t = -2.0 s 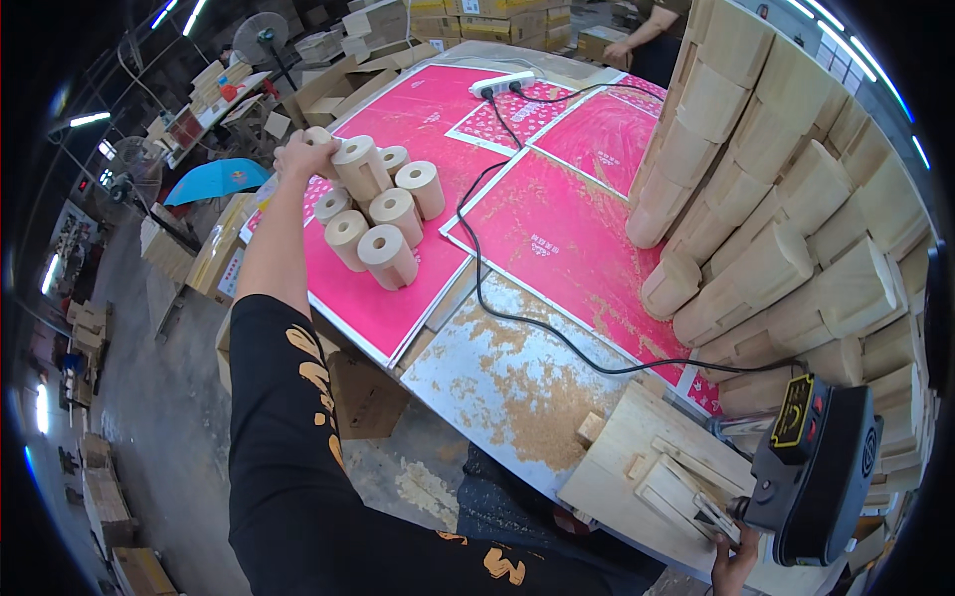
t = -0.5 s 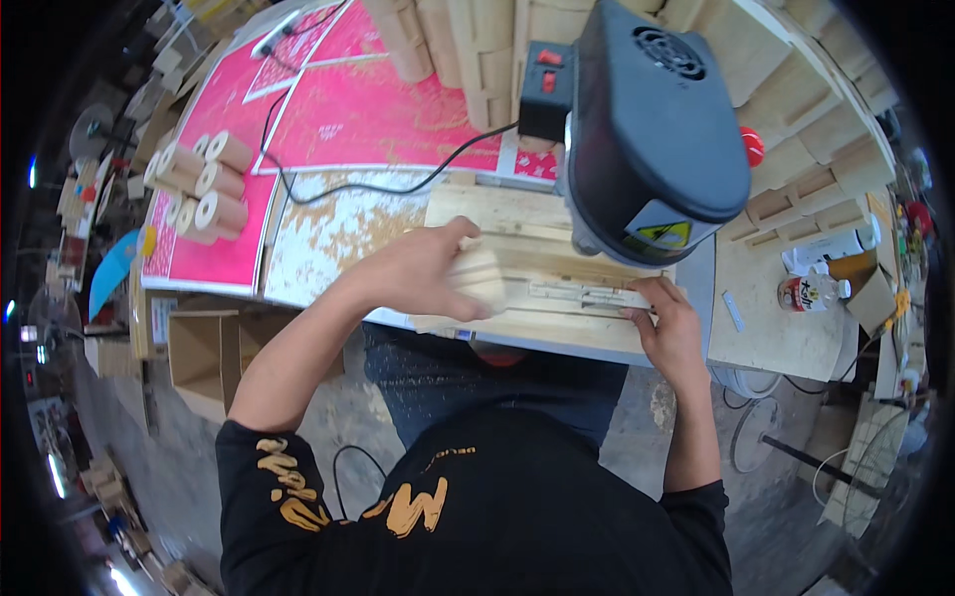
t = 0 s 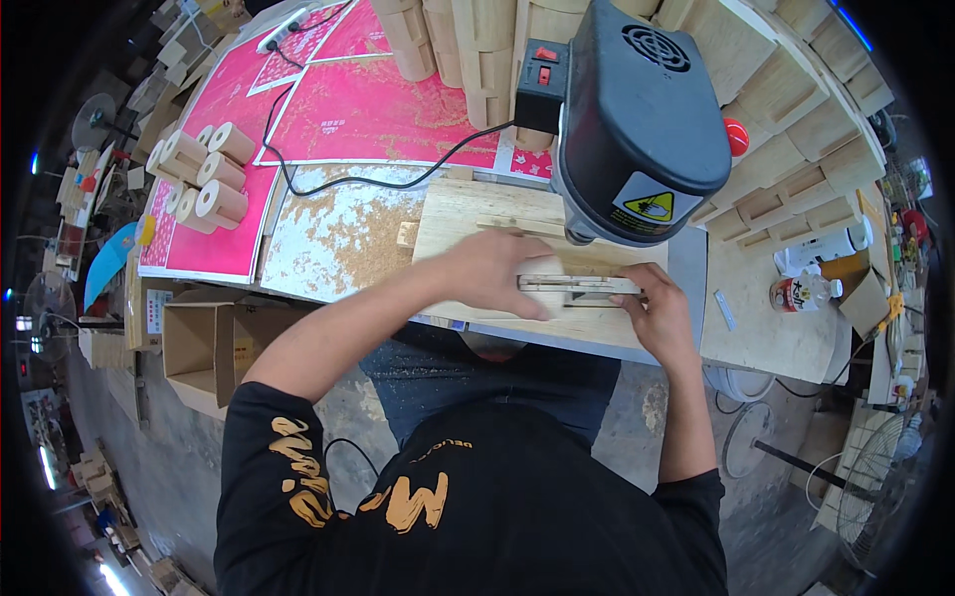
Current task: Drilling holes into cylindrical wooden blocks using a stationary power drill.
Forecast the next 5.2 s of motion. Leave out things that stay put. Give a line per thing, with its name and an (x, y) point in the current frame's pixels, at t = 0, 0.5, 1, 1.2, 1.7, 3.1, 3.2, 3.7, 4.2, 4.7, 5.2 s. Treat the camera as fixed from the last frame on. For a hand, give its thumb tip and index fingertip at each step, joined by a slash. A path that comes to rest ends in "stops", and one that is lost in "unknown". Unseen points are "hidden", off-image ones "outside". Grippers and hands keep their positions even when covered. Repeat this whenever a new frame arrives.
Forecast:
cylindrical wooden block: (534, 286) (561, 257) (550, 254) (543, 255) (562, 257) (499, 274) (527, 279) (552, 251) (543, 255) (563, 263) (566, 257)
drill press lever with red knob: (734, 137) (734, 137) (734, 137) (732, 178) (732, 178) (739, 140) (739, 140) (739, 140) (660, 296) (725, 252) (646, 283)
narrow wooden jig guide arm: (582, 285) (596, 258) (575, 246) (575, 246) (594, 250) (588, 275) (580, 273) (584, 248) (583, 246) (617, 255) (607, 252)
left hand: (536, 317)/(542, 250) (562, 293)/(508, 222) (548, 287)/(491, 213) (546, 287)/(489, 215) (562, 288)/(512, 216) (470, 308)/(485, 266) (498, 314)/(504, 259) (542, 285)/(499, 208) (535, 286)/(492, 211) (559, 289)/(522, 218) (565, 283)/(549, 207)
right hand: (622, 299)/(625, 276) (639, 282)/(649, 262) (702, 213)/(697, 178) (736, 197)/(711, 161) (751, 192)/(710, 194) (636, 291)/(635, 269) (631, 288)/(632, 265) (639, 266)/(650, 238) (639, 298)/(639, 287) (693, 225)/(687, 219) (615, 288)/(621, 281)

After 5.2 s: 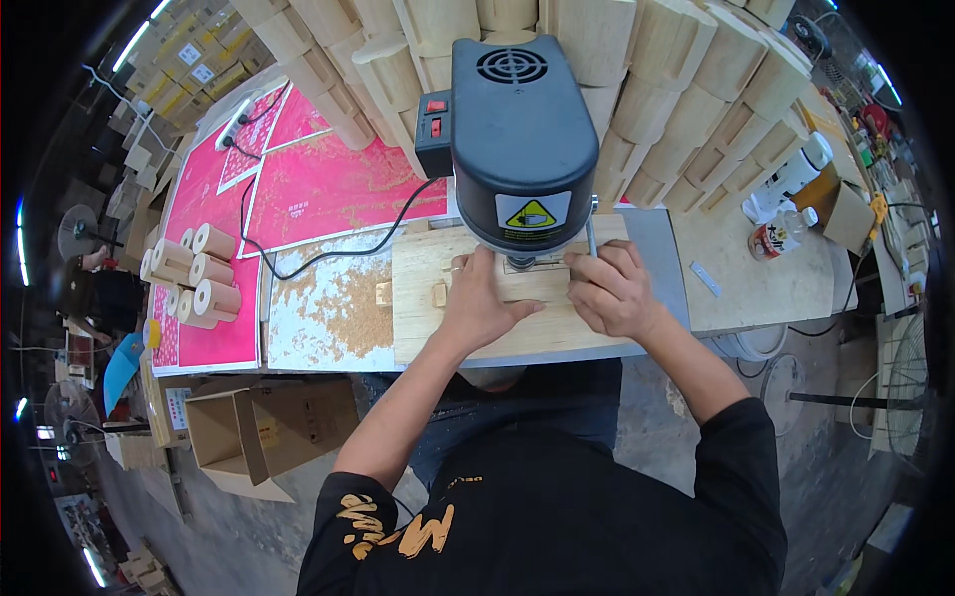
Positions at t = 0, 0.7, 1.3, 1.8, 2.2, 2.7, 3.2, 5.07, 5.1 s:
cylindrical wooden block: (531, 277) (453, 328) (509, 278) (501, 281) (509, 280) (534, 281) (528, 275) (285, 291) (266, 292)
drill press lever with red knob: (600, 280) (625, 114) (625, 114) (624, 113) (605, 289) (649, 260) (619, 126) (613, 107) (613, 107)
narrow wooden jig guide arm: (555, 264) (553, 299) (545, 264) (530, 267) (530, 267) (561, 265) (556, 260) (568, 268) (569, 270)
left hand: (533, 303)/(497, 237) (441, 369)/(428, 305) (518, 312)/(452, 254) (508, 311)/(446, 254) (511, 312)/(450, 256) (537, 310)/(481, 252) (531, 307)/(483, 239) (297, 294)/(266, 270) (272, 287)/(242, 266)
right hand: (574, 294)/(575, 286) (601, 301)/(596, 278) (583, 282)/(588, 249) (644, 131)/(614, 113) (586, 297)/(583, 287) (613, 245)/(611, 228) (616, 159)/(606, 131) (631, 289)/(628, 262) (630, 287)/(627, 260)

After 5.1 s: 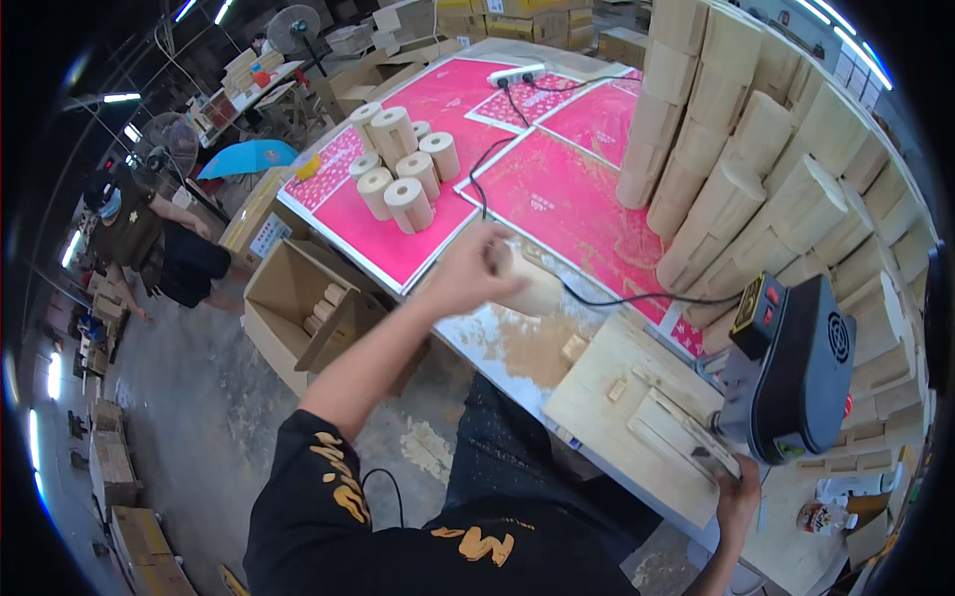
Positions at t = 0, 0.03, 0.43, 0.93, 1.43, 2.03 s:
cylindrical wooden block: (525, 282) (507, 264) (359, 137) (373, 135) (373, 135) hidden
cylindrical wooden block: (731, 48) (731, 48) (731, 48) (731, 48) (734, 48) (694, 234)
narrow wooden jig guide arm: (698, 438) (698, 440) (702, 461) (694, 458) stops
left hand: (516, 285)/(504, 238) (499, 257)/(484, 212) (360, 124)/(342, 122) (490, 97)/(476, 79) (749, 59)/(681, 9) (678, 216)/(659, 185)
right hand: (719, 485)/(733, 465) (719, 483)/(734, 464) (718, 495)/(733, 478) (709, 493)/(722, 483) (703, 479)/(719, 462) (697, 486)/(713, 468)

